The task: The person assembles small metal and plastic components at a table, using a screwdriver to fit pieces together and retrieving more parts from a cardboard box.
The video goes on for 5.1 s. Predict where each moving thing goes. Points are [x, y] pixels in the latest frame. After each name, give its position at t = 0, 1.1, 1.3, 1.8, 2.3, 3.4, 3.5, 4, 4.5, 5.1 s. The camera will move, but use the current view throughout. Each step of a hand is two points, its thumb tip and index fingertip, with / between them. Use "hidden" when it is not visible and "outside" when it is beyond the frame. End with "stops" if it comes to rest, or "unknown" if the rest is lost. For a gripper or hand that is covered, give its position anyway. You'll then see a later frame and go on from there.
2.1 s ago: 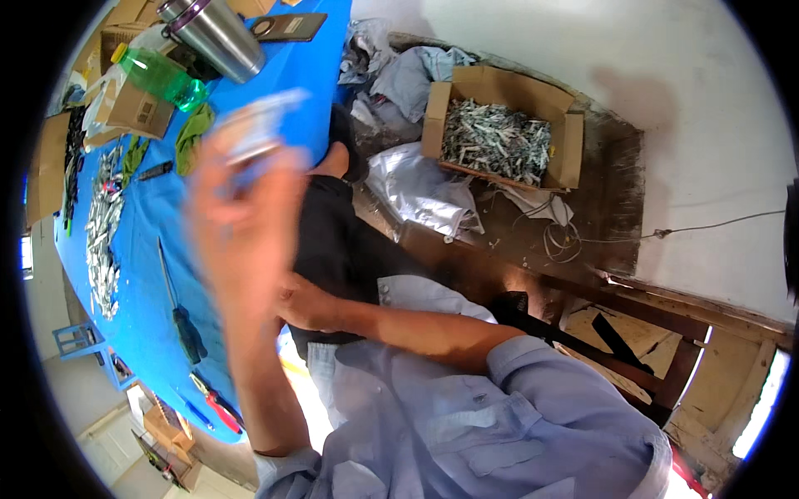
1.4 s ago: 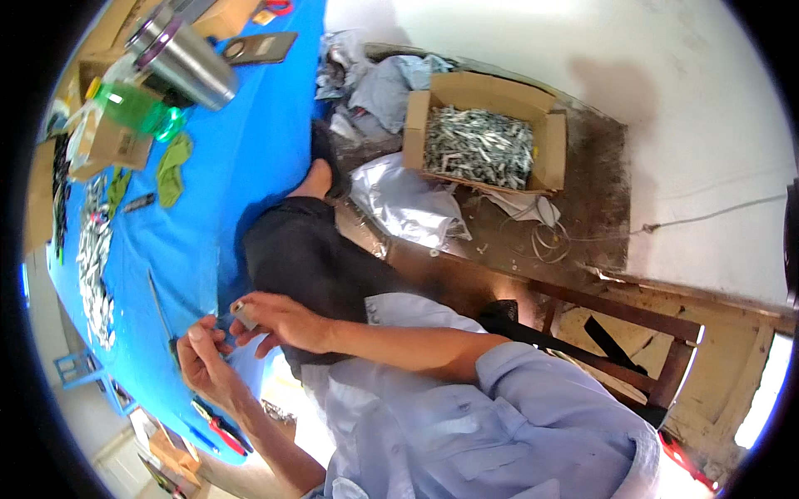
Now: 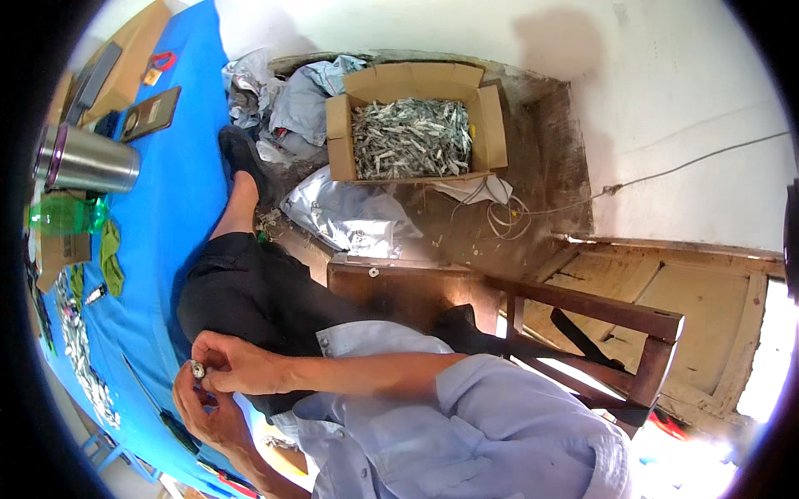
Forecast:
small silver motor: [198, 371] [239, 248] [237, 244] [236, 239] [246, 243] [208, 358] [209, 371] [220, 400] [225, 366] [226, 365]
small silver motor: hidden hidden hidden hidden [392, 121] [217, 339] [217, 354] [222, 381] [241, 355] [248, 357]
left hand: [203, 374]/[189, 362] [242, 250]/[235, 245] [244, 244]/[236, 241] [247, 239]/[237, 238] [252, 243]/[245, 238] [200, 367]/[200, 340] [202, 381]/[201, 354] [219, 407]/[209, 384] [214, 373]/[222, 355] [213, 369]/[224, 362]
right hand: [209, 387]/[199, 371] [428, 141]/[434, 137] [430, 128]/[438, 123] [444, 123]/[450, 120] [392, 125]/[394, 121] [233, 346]/[216, 331] [233, 362]/[217, 348] [234, 380]/[222, 370] [246, 352]/[230, 340] [249, 352]/[233, 345]

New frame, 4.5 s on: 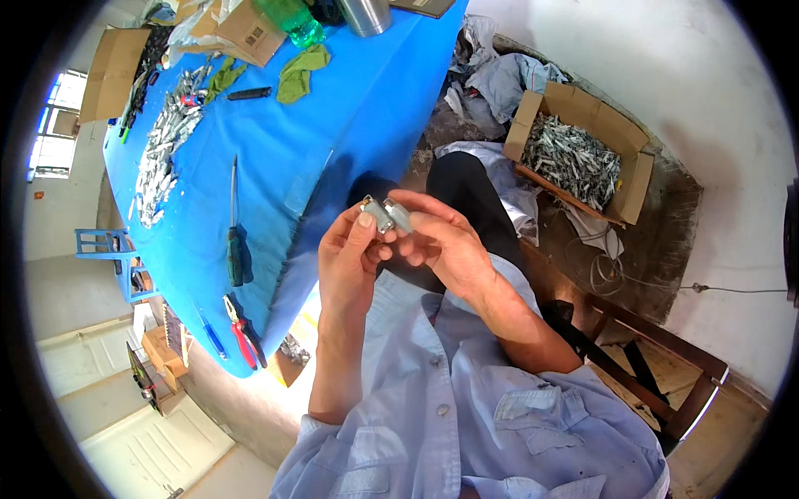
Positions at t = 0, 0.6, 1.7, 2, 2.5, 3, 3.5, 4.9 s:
small silver motor: [399, 216] [400, 224] [373, 234] [375, 223] [375, 213] [369, 225] [336, 297] hidden
left hand: [363, 212]/[378, 206] [356, 213]/[366, 216] [360, 232]/[362, 225] [368, 230]/[366, 223] [371, 224]/[370, 216] [375, 233]/[371, 222] [340, 300]/[337, 295] [348, 313]/[340, 305]
right hand: [414, 213]/[394, 199] [410, 217]/[389, 207] [378, 229]/[371, 228] [379, 224]/[373, 222] [386, 212]/[375, 217] [385, 214]/[378, 223] [406, 213]/[398, 221] [407, 145]/[404, 152]

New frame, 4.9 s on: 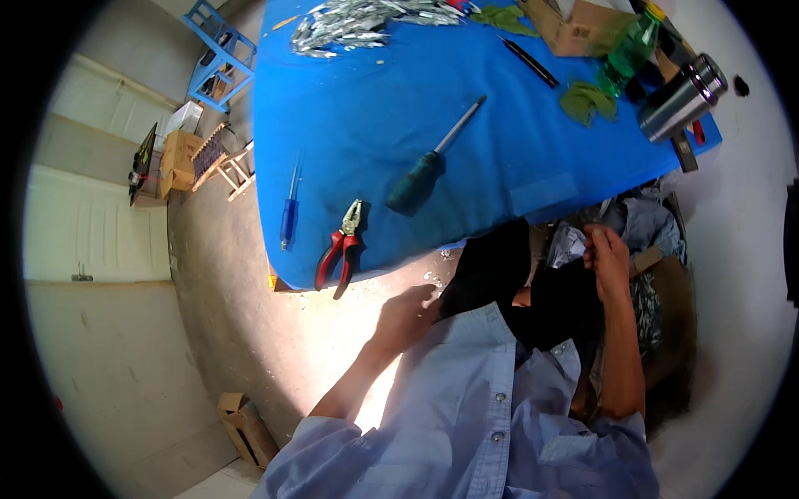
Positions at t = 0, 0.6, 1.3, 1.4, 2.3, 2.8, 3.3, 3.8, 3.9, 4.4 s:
red-handled pliers: [342, 246] [342, 246] [342, 246] [342, 246] [342, 246] [342, 246] [342, 246] [323, 226] [316, 221] [321, 233]
left hand: [437, 304]/[435, 291] [407, 233]/[403, 221] [357, 210]/[357, 201] [355, 207]/[356, 200] [370, 152]/[376, 152] [510, 242]/[512, 234] [341, 226]/[334, 218] [333, 231]/[320, 219] [328, 225]/[313, 215] [415, 188]/[400, 170]
right hand: [595, 229]/[585, 229] [602, 277]/[596, 275] [578, 294]/[572, 290] [564, 289]/[557, 285] [409, 293]/[410, 298] [415, 281]/[409, 288] [425, 291]/[420, 297] [430, 288]/[423, 296] stops

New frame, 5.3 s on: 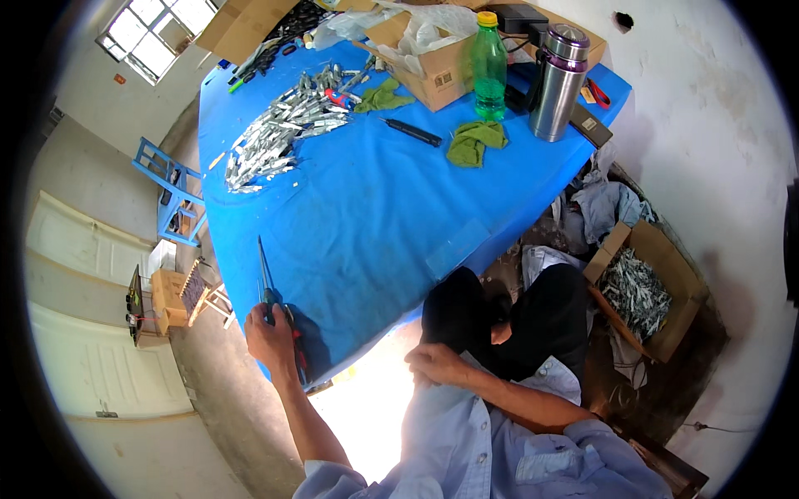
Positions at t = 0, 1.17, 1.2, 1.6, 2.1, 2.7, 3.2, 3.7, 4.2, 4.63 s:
thin metal rod: hidden hidden hidden hidden hidden hidden [454, 180] [308, 159] hidden hidden
left hand: [272, 308]/[264, 307] [374, 195]/[369, 196] stops
right hand: [409, 357]/[407, 364] [471, 190]/[470, 184] [472, 190]/[471, 184] [480, 189]/[479, 185] [484, 187]/[484, 184] [488, 188]/[486, 185] [438, 180]/[438, 177] [310, 161]/[311, 156] [297, 163]/[297, 153] [302, 163]/[306, 155]

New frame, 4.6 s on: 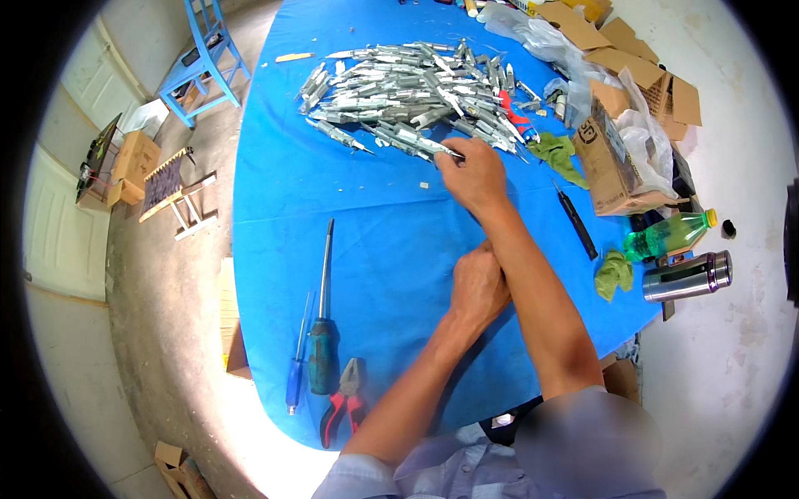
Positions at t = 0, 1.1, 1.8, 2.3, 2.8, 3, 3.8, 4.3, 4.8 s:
long grey plastic motor assembly: [418, 141] [460, 176] [461, 183] [462, 186] [462, 187] [463, 186] [463, 187] [463, 187] [461, 178]
right hand: [438, 156]/[442, 146] [499, 192]/[486, 202] [505, 187]/[481, 205] [507, 187]/[485, 209] [509, 183]/[487, 212] [511, 182]/[488, 212] [510, 182]/[488, 215] [509, 182]/[487, 215] [505, 188]/[484, 203]

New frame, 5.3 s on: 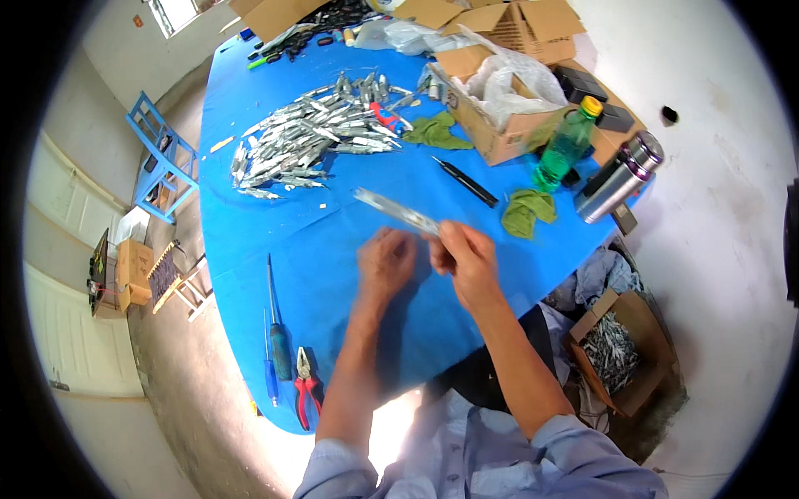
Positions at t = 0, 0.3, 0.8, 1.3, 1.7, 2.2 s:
long grey plastic motor assembly: [398, 212] [477, 303] [438, 359] [427, 361] [426, 355] [424, 367]
left hand: [410, 241]/[410, 239] [403, 242]/[399, 235] [411, 335]/[406, 333] [412, 338]/[409, 339] [368, 363]/[353, 353] [301, 398]/[276, 396]
right hand: [443, 225]/[423, 240] [512, 316]/[491, 326] [467, 372]/[456, 382] [439, 372]/[432, 382] [441, 370]/[429, 381] [438, 379]/[430, 390]

